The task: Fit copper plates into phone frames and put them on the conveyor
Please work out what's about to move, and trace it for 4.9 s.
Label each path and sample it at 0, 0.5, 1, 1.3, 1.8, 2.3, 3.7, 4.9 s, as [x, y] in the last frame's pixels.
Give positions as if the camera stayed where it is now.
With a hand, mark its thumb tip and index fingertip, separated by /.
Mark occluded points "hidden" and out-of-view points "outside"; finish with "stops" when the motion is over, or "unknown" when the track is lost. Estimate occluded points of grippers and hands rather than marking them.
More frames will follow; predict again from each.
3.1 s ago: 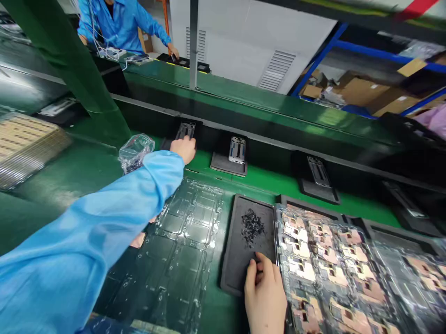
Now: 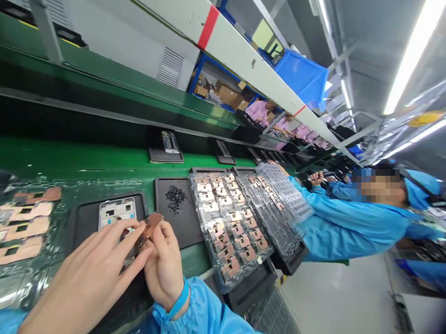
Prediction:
black tray with phone frame: [111, 227] [111, 227] [111, 227] [111, 227] [111, 227] [111, 227] [111, 227] [113, 134]
copper plate: [148, 229] [172, 213] [169, 180] [108, 202] [104, 205] [102, 204] [107, 206] [120, 118]
right hand: [158, 228]/[155, 225] [186, 210]/[174, 205] [173, 183]/[177, 173] [121, 203]/[110, 199] [113, 209]/[100, 205] [112, 209]/[100, 205] [138, 217]/[123, 208] [171, 227]/[175, 213]

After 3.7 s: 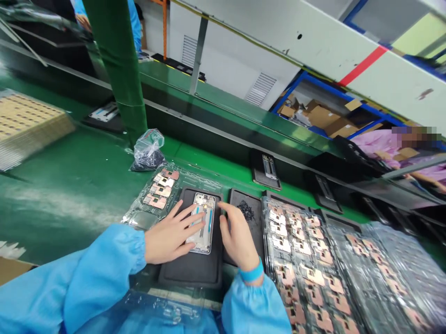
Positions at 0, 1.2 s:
black tray with phone frame: [197, 236] [214, 146]
copper plate: [205, 200] [222, 136]
left hand: [191, 237]/[204, 222] [206, 146]/[201, 142]
right hand: [221, 220]/[214, 207] [241, 244]/[245, 232]

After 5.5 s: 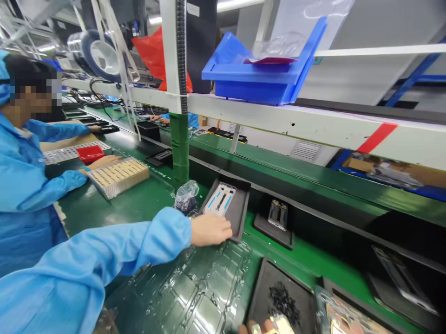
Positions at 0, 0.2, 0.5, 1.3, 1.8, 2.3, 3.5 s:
black tray with phone frame: [224, 208] [200, 267] [188, 326] [188, 314] stops
copper plate: hidden outside [273, 327] [190, 266] [191, 267] [192, 269] [195, 270]
left hand: [222, 238]/[221, 235] [195, 329]/[190, 326] outside outside outside outside [159, 319]/[180, 315]

